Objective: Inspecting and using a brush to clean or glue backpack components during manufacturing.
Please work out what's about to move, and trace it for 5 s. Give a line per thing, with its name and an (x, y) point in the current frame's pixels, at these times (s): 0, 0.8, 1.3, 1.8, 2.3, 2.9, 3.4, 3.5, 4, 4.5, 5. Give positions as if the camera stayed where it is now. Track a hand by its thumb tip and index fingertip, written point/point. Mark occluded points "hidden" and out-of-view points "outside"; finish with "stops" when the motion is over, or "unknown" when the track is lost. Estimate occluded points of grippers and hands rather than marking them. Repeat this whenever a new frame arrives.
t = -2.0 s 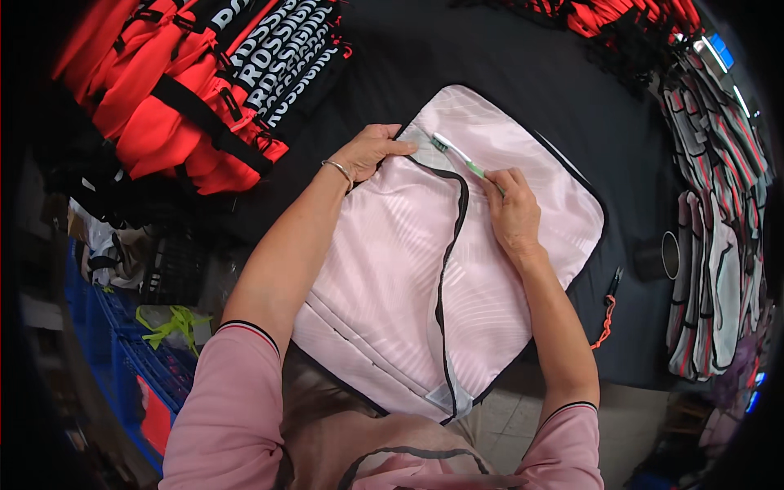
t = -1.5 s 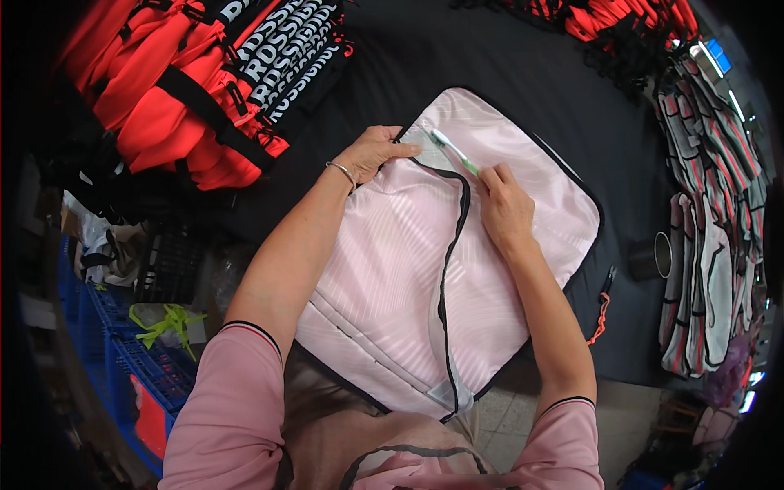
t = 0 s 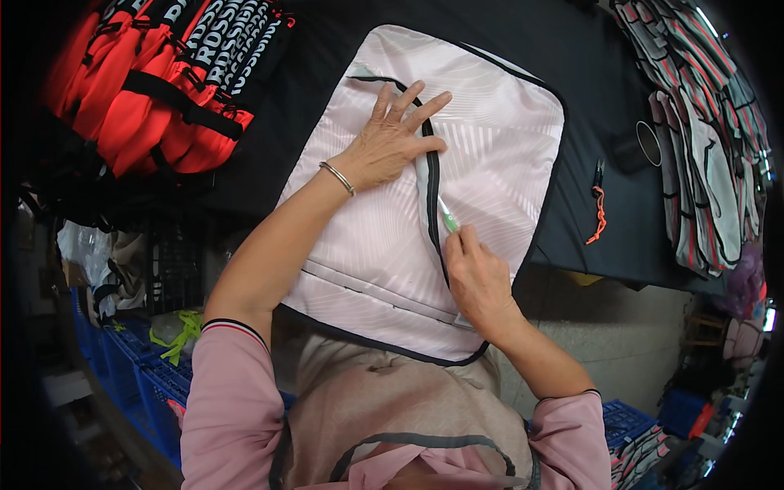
pink fabric backpack piece with black trim: (423, 194) (418, 194) (408, 207) (402, 206) (390, 200) (384, 205) (381, 207) (382, 208) (380, 202) (377, 185) (379, 37)
white and green toothbrush: (451, 223) (443, 216) (446, 251) (442, 272) (458, 281) (499, 300) (484, 293) (490, 296) (476, 287) (581, 186) (592, 170)
left hand: (407, 139)/(434, 146) (387, 150)/(393, 149) (384, 245)/(400, 242) (372, 236)/(390, 239) (355, 231)/(368, 233) (345, 232)/(359, 233) (348, 230)/(361, 232) (348, 230)/(364, 233) (348, 228)/(359, 231) (334, 325)/(349, 297) (211, 147)/(229, 131)
right hand: (455, 257)/(458, 252) (452, 250)/(452, 245) (461, 286)/(464, 283) (465, 305)/(467, 302) (483, 303)/(484, 299) (523, 322)/(523, 317) (503, 315)/(500, 309) (511, 316)/(508, 309) (499, 308)/(497, 303) (570, 204)/(579, 201) (588, 177)/(593, 173)

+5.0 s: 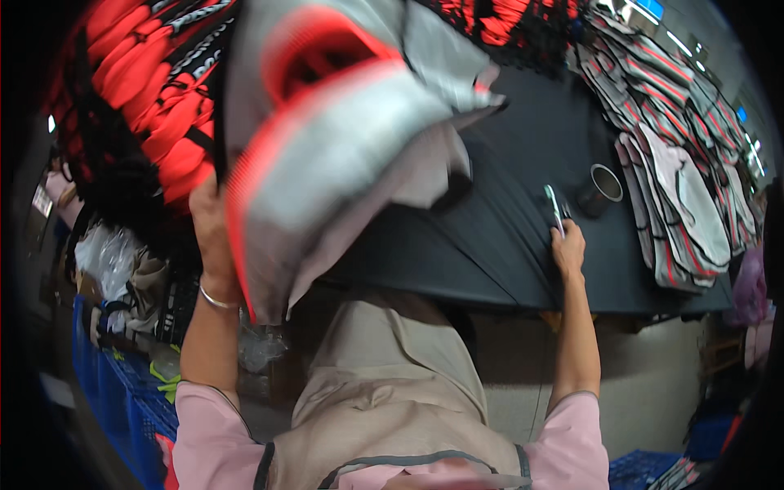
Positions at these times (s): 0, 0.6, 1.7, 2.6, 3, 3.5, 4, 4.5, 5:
pink fabric backpack piece with black trim: (349, 129) (385, 230) (378, 251) (378, 251) (366, 263) (365, 269) (370, 274) (383, 278) (383, 279)
white and green toothbrush: (559, 220) (552, 171) (354, 216) (352, 205) (379, 244) (431, 255) (461, 263) (416, 259) (434, 274)
left hand: (241, 193)/(253, 185) (248, 258)/(263, 254) (319, 216)/(311, 194) (321, 219)/(313, 195) (309, 247)/(320, 234) (306, 267)/(308, 267) (303, 272)/(314, 267) (384, 306)/(398, 291) (380, 310)/(391, 297)
right hand: (555, 228)/(561, 224) (551, 190)/(551, 188) (373, 234)/(364, 214) (372, 222)/(362, 207) (406, 247)/(387, 235) (457, 252)/(435, 248) (483, 269)/(462, 259) (446, 263)/(428, 255) (465, 278)/(450, 269)

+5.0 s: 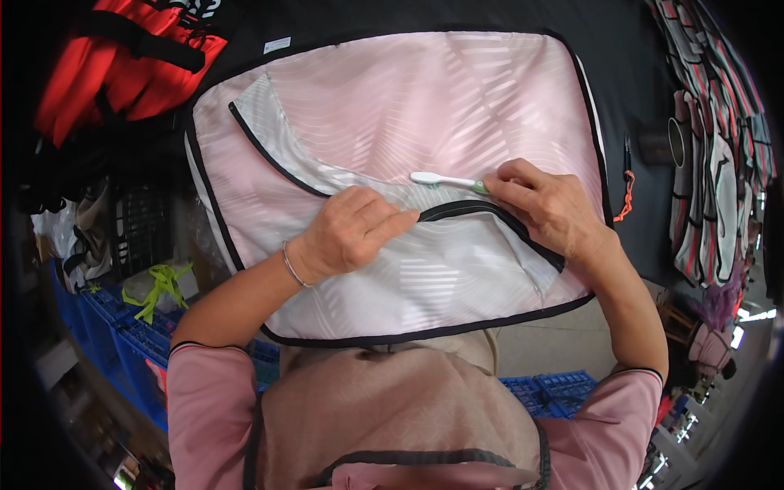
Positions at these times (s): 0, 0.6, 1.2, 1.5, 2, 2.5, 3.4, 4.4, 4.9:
pink fabric backpack piece with black trim: (398, 181) (418, 184) (430, 186) (417, 180) (418, 178) (436, 106) (416, 128) (409, 121) (405, 118)
white and green toothbrush: (473, 185) (519, 216) (508, 209) (537, 240) (535, 248) (544, 145) (539, 210) (547, 243) (530, 189)
left hand: (390, 226)/(410, 213) (450, 235)/(491, 203) (480, 311)/(517, 268) (461, 304)/(507, 265) (467, 296)/(495, 278) (504, 203)/(515, 197) (492, 220)/(500, 221) unknown
right hand: (515, 202)/(498, 185) (547, 239)/(535, 217) (540, 233)/(526, 209) (567, 264)/(556, 242) (564, 281)/(554, 253) (574, 181)/(564, 153) (555, 259)/(558, 245) (556, 288)/(562, 254) (543, 232)/(547, 229)

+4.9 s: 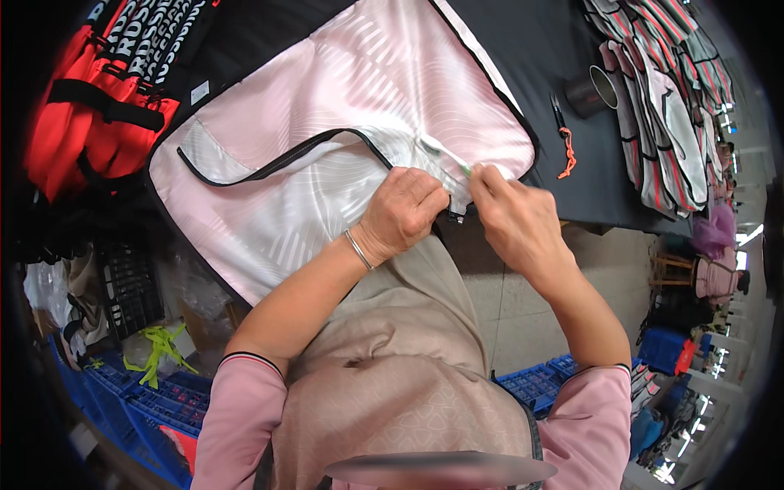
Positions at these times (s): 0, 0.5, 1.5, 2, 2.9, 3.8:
pink fabric backpack piece with black trim: (341, 135) (336, 141) (333, 161) (331, 162) (351, 154) (357, 153)
white and green toothbrush: (464, 167) (452, 150) (406, 148) (422, 145) (503, 240) (495, 265)
left hand: (427, 205)/(436, 202) (437, 214)/(435, 216) (428, 251)/(402, 184) (425, 246)/(405, 185) (417, 235)/(434, 208) (401, 226)/(417, 222)
right hand: (488, 203)/(490, 198) (494, 179)/(473, 153) (439, 151)/(425, 140) (458, 152)/(443, 142) (529, 282)/(524, 263) (514, 304)/(510, 272)

